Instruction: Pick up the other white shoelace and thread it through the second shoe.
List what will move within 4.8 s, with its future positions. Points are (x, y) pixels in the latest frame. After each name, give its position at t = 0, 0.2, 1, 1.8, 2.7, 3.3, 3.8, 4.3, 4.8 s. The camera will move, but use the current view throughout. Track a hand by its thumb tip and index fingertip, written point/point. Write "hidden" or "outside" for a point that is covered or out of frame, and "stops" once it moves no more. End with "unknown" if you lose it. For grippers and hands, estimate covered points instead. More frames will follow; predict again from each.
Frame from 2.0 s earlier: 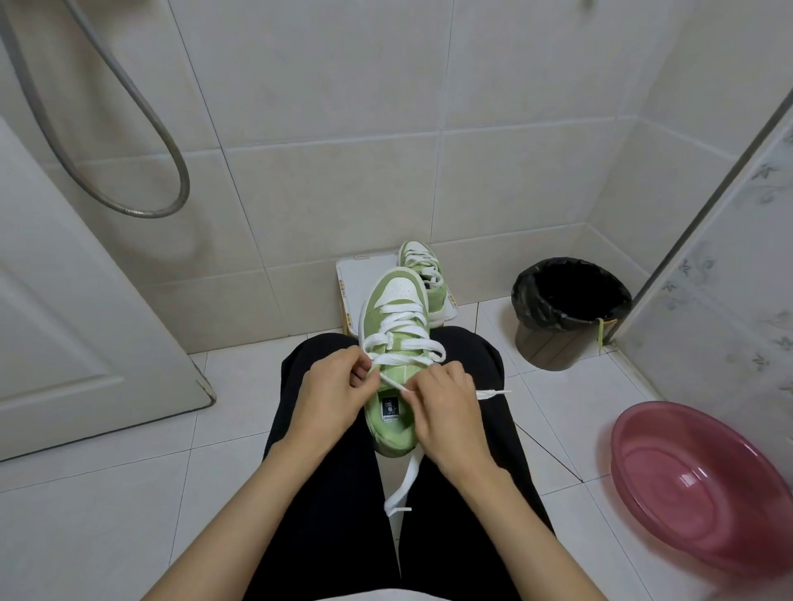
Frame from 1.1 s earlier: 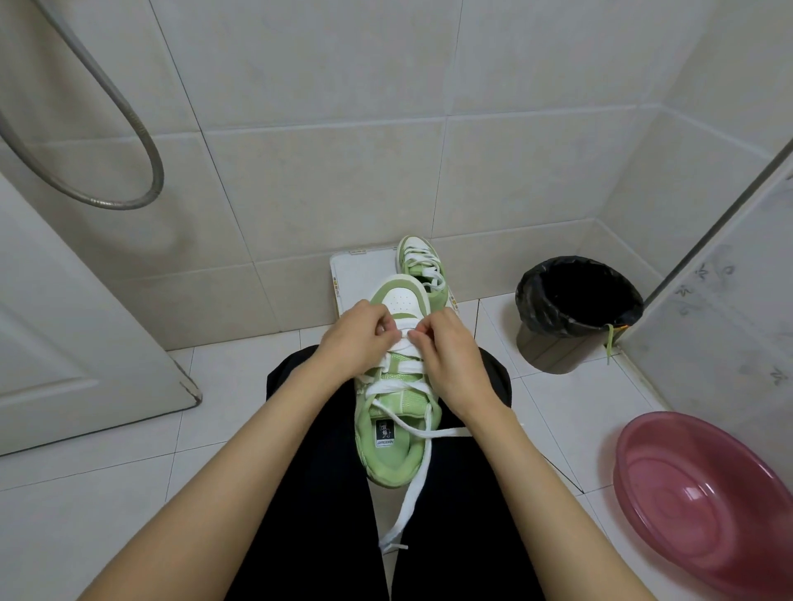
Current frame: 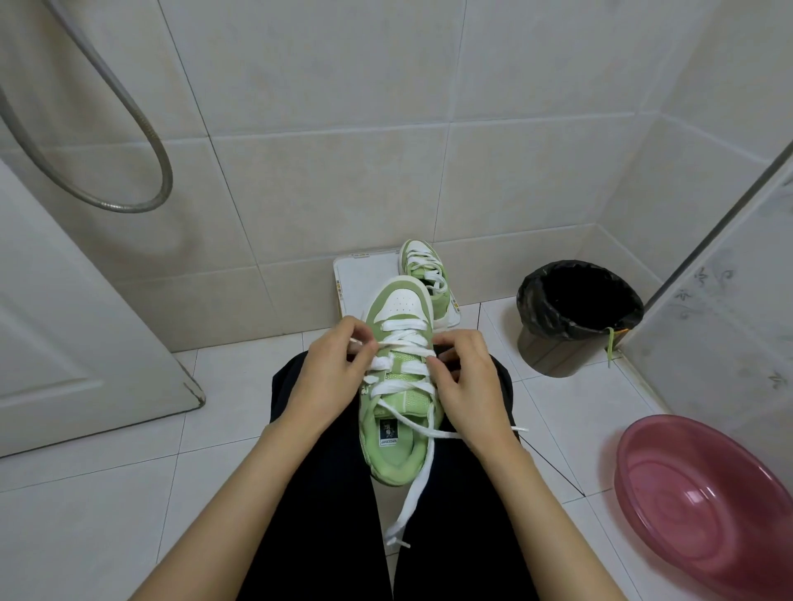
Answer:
left hand: (379, 344)/(375, 344) (397, 364)/(383, 358) (410, 398)/(391, 384) (394, 382)/(381, 373) (382, 408)/(380, 376) (392, 406)/(388, 370) (384, 407)/(378, 373) stops
right hand: (428, 357)/(427, 345) (404, 365)/(415, 357) (415, 389)/(421, 382) (414, 380)/(421, 370) (424, 430)/(436, 440) (474, 556)/(497, 594) (438, 413)/(443, 432) (404, 424)/(429, 421) (424, 472)/(440, 491)

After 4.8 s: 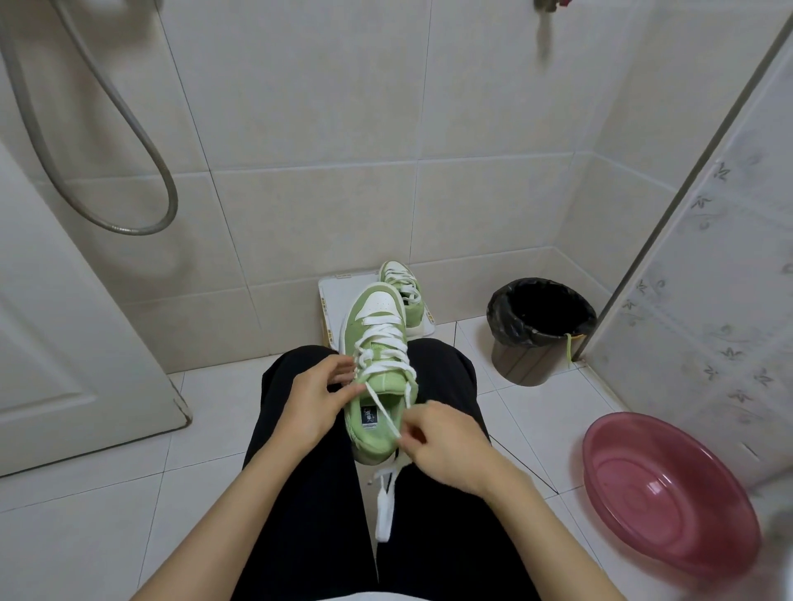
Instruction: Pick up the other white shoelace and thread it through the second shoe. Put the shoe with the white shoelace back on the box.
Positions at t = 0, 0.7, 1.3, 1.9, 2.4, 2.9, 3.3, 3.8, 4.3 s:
green and white sneaker with white laces: (377, 368) (344, 282) (342, 265) (352, 279) (358, 269) stops
left hand: (362, 384)/(357, 361) (325, 294)/(323, 310) (331, 281)/(334, 290) (354, 263)/(352, 256) (393, 271)/(389, 273) (392, 272)/(391, 269) (393, 277)/(393, 278) (387, 273)/(386, 276) (395, 275)/(391, 278)
right hand: (398, 433)/(412, 446) (349, 311)/(374, 326) (352, 253)/(354, 249) (389, 258)/(378, 258) (397, 274)/(399, 275) (404, 266)/(404, 266) (410, 277)/(412, 282) (410, 274)/(410, 276) (405, 274)/(406, 277)

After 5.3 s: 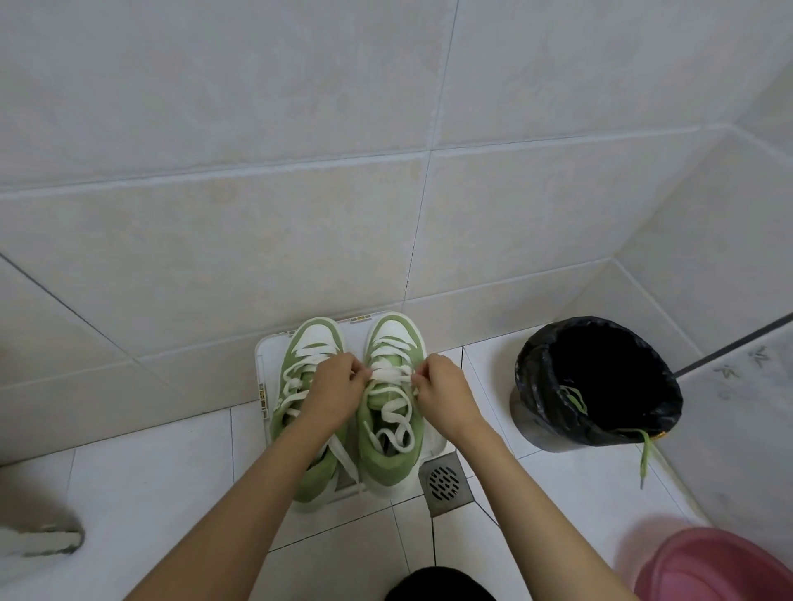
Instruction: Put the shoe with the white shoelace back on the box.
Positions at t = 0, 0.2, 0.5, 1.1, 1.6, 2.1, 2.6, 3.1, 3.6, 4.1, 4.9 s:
green and white sneaker with white laces: (309, 403) (309, 403) (309, 403) (309, 403) (309, 403) (309, 403) (314, 417) (307, 430) (339, 582) outside (336, 545)
green and white sneaker with white laces: (392, 401) (395, 402) (396, 404) (399, 408) (401, 401) (400, 407) (380, 414) (372, 428) outside outside (387, 551)
left hand: (367, 362)/(363, 369) (370, 368)/(367, 372) (373, 378)/(373, 363) (368, 384)/(365, 388) (411, 395)/(399, 383) (362, 400)/(348, 377) (306, 444)/(292, 418) (303, 454)/(295, 420) outside/(319, 542) outside (320, 542)/(311, 509)
right hand: (419, 373)/(420, 381) (424, 383)/(424, 390) (425, 385)/(422, 382) (404, 409)/(409, 420) (411, 411)/(427, 415) (406, 413)/(424, 410) (411, 414)/(413, 394) (337, 423)/(361, 434) (390, 535)/(407, 543) outside (365, 526)/(380, 546)

